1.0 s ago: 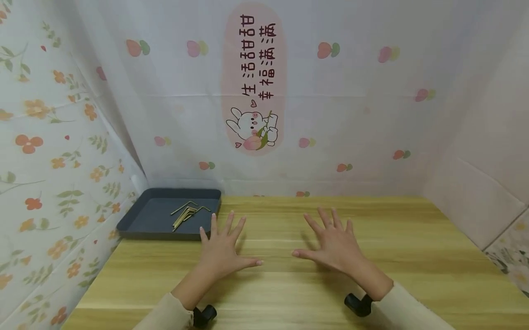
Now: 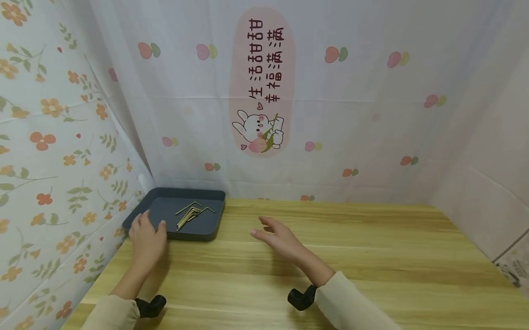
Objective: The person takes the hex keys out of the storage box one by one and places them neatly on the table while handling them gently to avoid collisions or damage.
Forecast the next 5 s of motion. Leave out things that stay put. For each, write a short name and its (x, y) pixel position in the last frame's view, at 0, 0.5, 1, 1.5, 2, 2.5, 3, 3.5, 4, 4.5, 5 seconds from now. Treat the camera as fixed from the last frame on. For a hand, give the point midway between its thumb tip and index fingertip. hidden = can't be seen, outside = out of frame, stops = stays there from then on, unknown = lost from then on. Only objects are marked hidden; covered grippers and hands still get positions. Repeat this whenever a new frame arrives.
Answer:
dark blue-gray storage tray: (176, 214) (176, 214) (175, 214) (176, 215) (180, 216) (195, 218) (216, 218) (233, 220) (259, 220) (282, 221) (286, 219)
left hand: (156, 218) (126, 227) (121, 229) (123, 226) (126, 229) (143, 226) (167, 227) (187, 228) (214, 229) (239, 228) (244, 227)
right hand: (257, 224) (236, 226) (227, 223) (217, 222) (221, 225) (238, 227) (260, 227) (280, 228) (307, 228) (330, 229) (335, 229)

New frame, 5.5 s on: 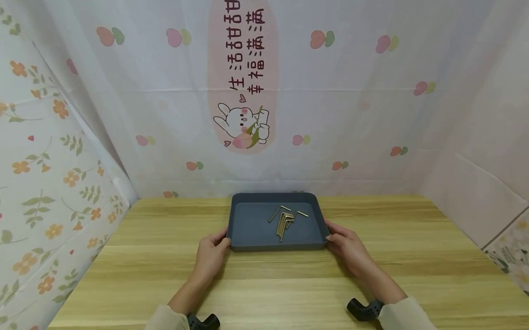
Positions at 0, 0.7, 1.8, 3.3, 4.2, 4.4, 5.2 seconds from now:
dark blue-gray storage tray: (278, 222) (284, 238) (281, 244) (275, 244) stops
gold L-shaped hex key: (295, 217) (295, 217) (295, 217) (295, 240) stops
left hand: (232, 234) (234, 253) (235, 227) stops
right hand: (329, 228) (339, 246) (338, 226) (304, 234) stops

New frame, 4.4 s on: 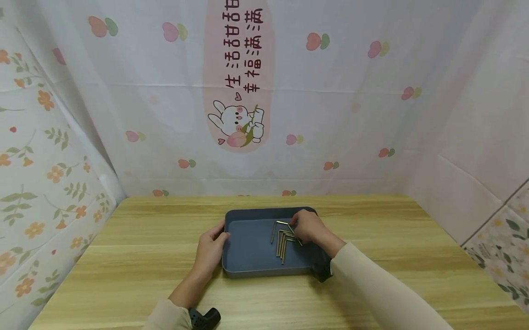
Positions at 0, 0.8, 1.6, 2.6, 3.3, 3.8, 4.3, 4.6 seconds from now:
gold L-shaped hex key: (295, 234) (297, 231) (314, 223) (334, 231) stops
right hand: (297, 231) (298, 230) (315, 221) (333, 227) (340, 233) stops

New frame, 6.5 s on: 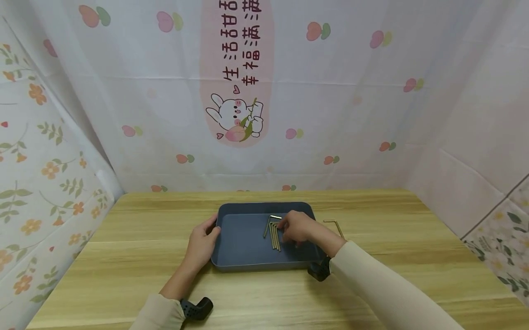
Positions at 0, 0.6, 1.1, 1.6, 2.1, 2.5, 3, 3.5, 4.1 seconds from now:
gold L-shaped hex key: (279, 237) (282, 235) (280, 233) (288, 226) (301, 223) (323, 217) (340, 218) (344, 223) (342, 228)
right hand: (282, 236) (280, 233) (279, 232) (289, 221) (302, 219) (323, 213) (340, 213) (345, 221) (345, 225)

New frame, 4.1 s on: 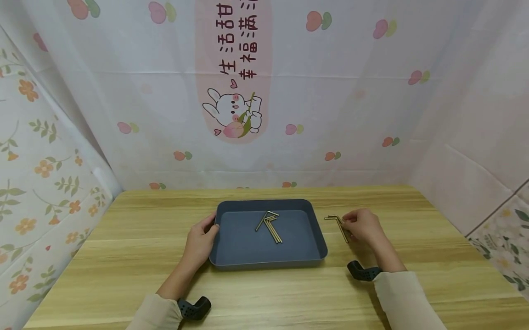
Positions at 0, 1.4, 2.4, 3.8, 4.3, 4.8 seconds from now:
gold L-shaped hex key: (274, 230) (274, 230) (274, 230) (278, 230) (287, 224) (305, 217)
right hand: (346, 223) (325, 215) (277, 230) (278, 228) (286, 219) (305, 211)

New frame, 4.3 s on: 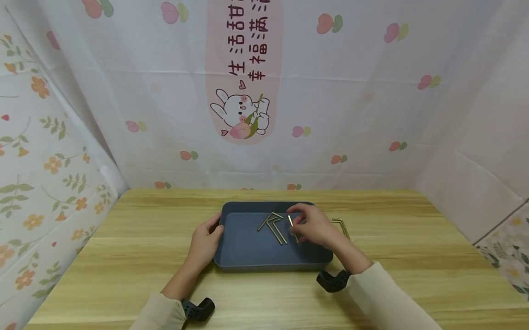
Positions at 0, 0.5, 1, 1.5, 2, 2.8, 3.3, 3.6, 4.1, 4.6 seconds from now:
gold L-shaped hex key: (293, 226) (311, 220) (339, 214) (351, 222) (350, 226) stops
right hand: (292, 221) (310, 214) (339, 207) (351, 215) (353, 218) (349, 222) (347, 224) (343, 218) (311, 217) (287, 225)

